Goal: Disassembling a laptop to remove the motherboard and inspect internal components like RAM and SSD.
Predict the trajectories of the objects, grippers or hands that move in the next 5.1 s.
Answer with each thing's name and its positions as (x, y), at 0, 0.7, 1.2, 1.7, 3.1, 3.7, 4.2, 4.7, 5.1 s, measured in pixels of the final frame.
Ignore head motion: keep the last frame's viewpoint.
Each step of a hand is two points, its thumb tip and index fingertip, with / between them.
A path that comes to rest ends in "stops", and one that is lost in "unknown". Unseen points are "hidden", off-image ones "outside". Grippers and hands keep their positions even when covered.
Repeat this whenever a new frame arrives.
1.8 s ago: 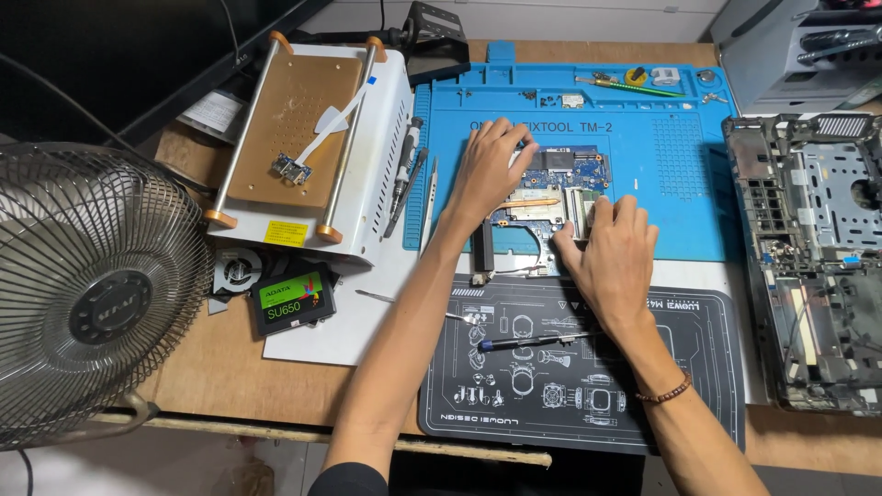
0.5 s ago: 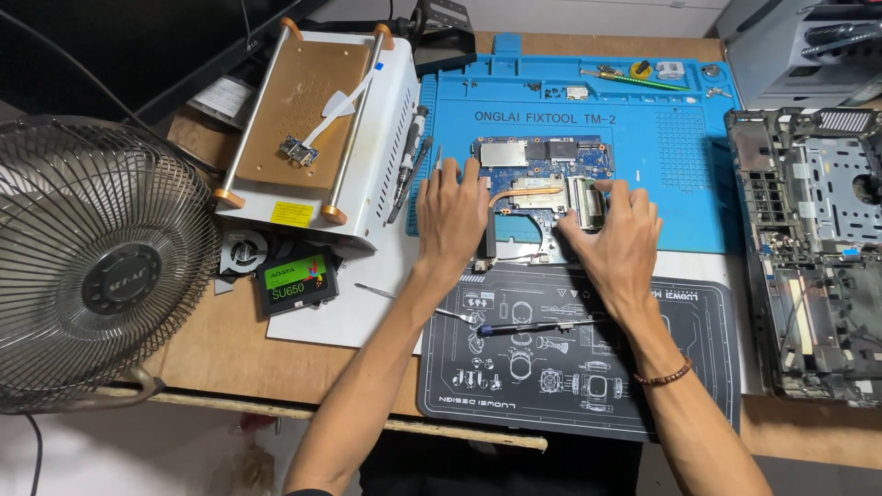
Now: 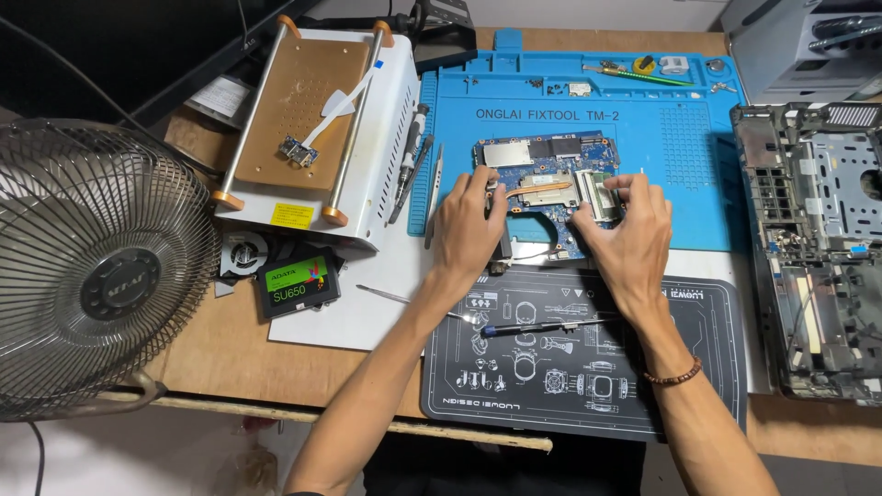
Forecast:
blue laptop motherboard: (549, 192) (552, 165) (545, 167) stops
left hand: (500, 190)/(500, 183) (497, 180)/(511, 163) (486, 181)/(504, 155) (490, 186)/(501, 156) (498, 193)/(514, 162) (498, 193)/(509, 161) (498, 189)/(506, 168) stops
right hand: (584, 209)/(609, 188) (587, 193)/(605, 193) (573, 198)/(594, 194) (557, 210)/(579, 195) (528, 232)/(523, 233) (527, 234)/(520, 234) (524, 238)/(517, 236) stops

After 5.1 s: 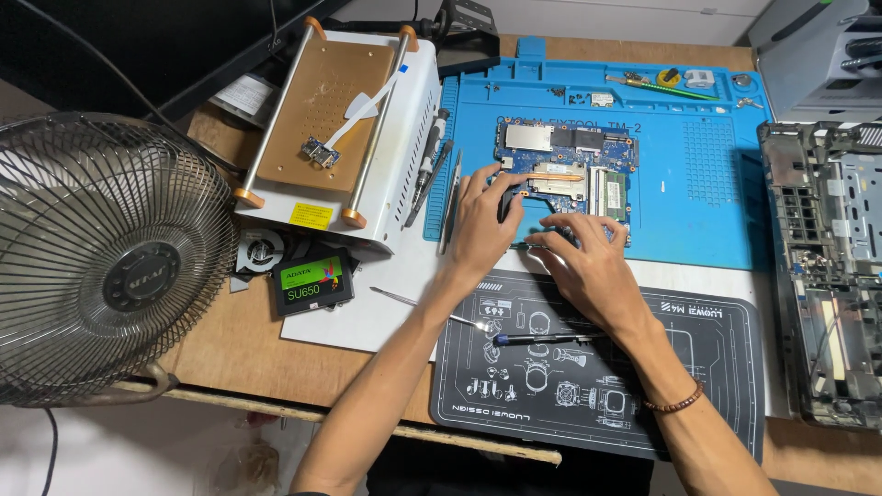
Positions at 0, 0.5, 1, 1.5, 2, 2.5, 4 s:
blue laptop motherboard: (565, 180) (566, 179) (567, 176) (578, 168) stops
green-labelled ADATA SSD: (313, 281) (313, 281) (313, 281) (313, 281) (313, 281) (313, 279) (343, 313)
black drive caddy: (317, 295) (317, 295) (317, 295) (317, 295) (317, 295) (317, 295) (316, 318)
left hand: (517, 195)/(525, 179) (515, 195)/(524, 179) (509, 189)/(515, 173) (468, 238)/(477, 224) (326, 295)/(337, 280) (253, 319)/(253, 303) (242, 336)/(249, 319)
right hand: (540, 252)/(532, 245) (540, 243)/(540, 241) (543, 237)/(541, 237) (528, 249)/(531, 251) (401, 315)/(400, 299) (333, 320)/(323, 282) (343, 363)/(332, 303)

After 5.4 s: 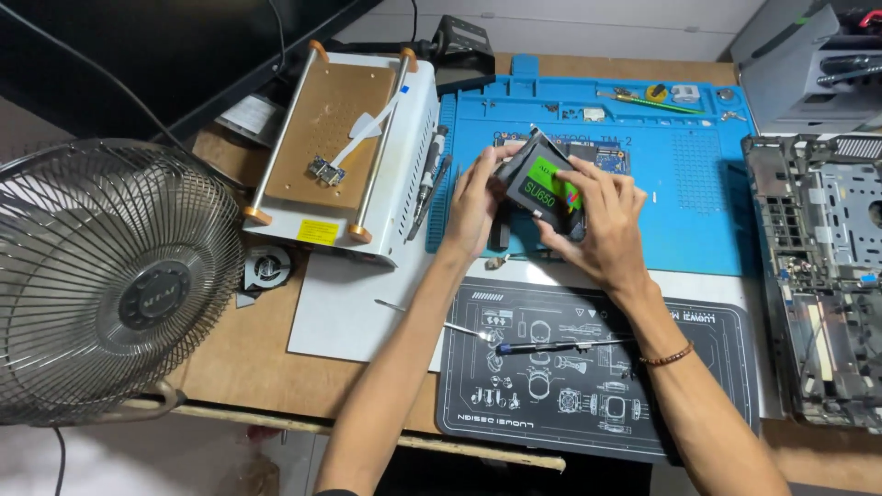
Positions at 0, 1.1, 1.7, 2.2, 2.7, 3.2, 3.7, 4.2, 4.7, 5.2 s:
green-labelled ADATA SSD: (551, 187) (542, 192) (541, 189) (541, 191) (543, 192) (544, 191) (572, 175) (600, 170) (569, 178) (597, 165)
black drive caddy: (535, 179) (528, 183) (528, 180) (528, 182) (525, 181) (522, 177) (519, 183) (520, 187) (515, 187) (523, 192)
left hand: (489, 148)/(518, 145) (500, 165)/(512, 152) (522, 169)/(511, 141) (509, 162)/(508, 140) (519, 170)/(508, 143) (496, 152)/(505, 145) (491, 153)/(503, 148) (495, 152)/(506, 145) (494, 152)/(502, 144) (506, 155)/(519, 152)
right hand: (540, 218)/(562, 173) (535, 222)/(550, 175) (536, 221)/(548, 176) (536, 221)/(548, 178) (539, 220)/(552, 181) (536, 221)/(550, 179) (549, 210)/(584, 167) (565, 193)/(644, 131) (585, 187)/(602, 143) (595, 180)/(616, 145)

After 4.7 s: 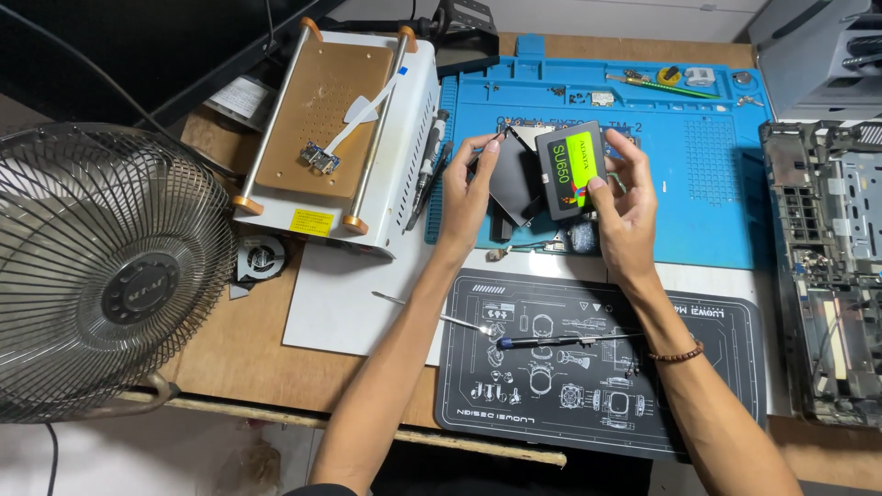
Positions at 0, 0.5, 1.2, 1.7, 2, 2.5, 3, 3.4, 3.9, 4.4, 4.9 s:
green-labelled ADATA SSD: (573, 169) (604, 156) (618, 168) (560, 178) (536, 202) (535, 198) (562, 181) (566, 177) (559, 186) stops
black drive caddy: (517, 179) (525, 185) (522, 188) (521, 189) (518, 184) (523, 184) (544, 176) stops
left hand: (495, 142)/(504, 133) (507, 146)/(521, 142) (508, 150)/(522, 148) (511, 152)/(530, 154) (502, 149)/(528, 165) (507, 150)/(534, 158) (534, 172)/(539, 140) (536, 173)/(538, 144) (544, 199)/(542, 149) (550, 207)/(543, 146) (550, 206)/(544, 147)
right hand: (591, 179)/(610, 132) (601, 172)/(624, 135) (641, 154)/(615, 151) (573, 184)/(582, 164) (557, 196)/(561, 170) (553, 191)/(559, 170) (582, 173)/(589, 156) (563, 187)/(591, 146) (534, 222)/(571, 147) (536, 225)/(570, 148) (542, 217)/(572, 147)

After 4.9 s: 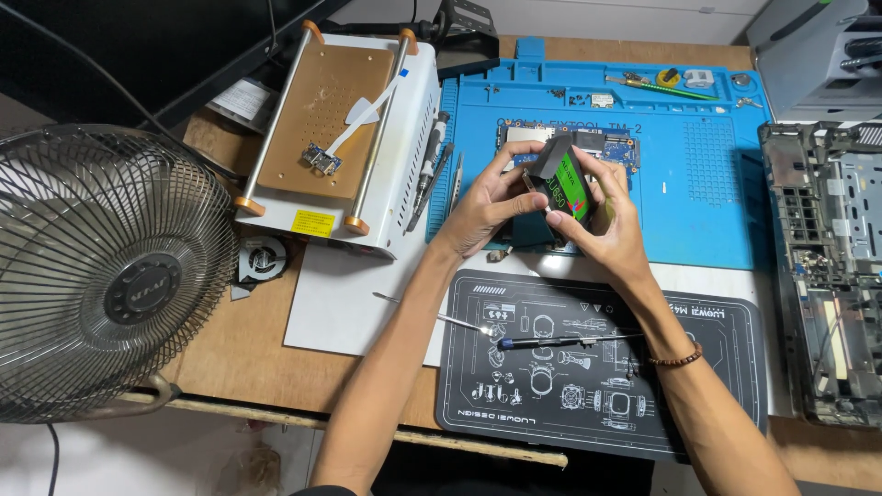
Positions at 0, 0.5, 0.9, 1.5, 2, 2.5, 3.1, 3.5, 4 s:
right hand: (543, 218)/(573, 148) (547, 216)/(587, 138) (541, 222)/(581, 143) (542, 221)/(586, 145) (556, 213)/(599, 142) (551, 213)/(587, 146) (565, 212)/(591, 148) (553, 206)/(587, 144) (547, 206)/(575, 149)

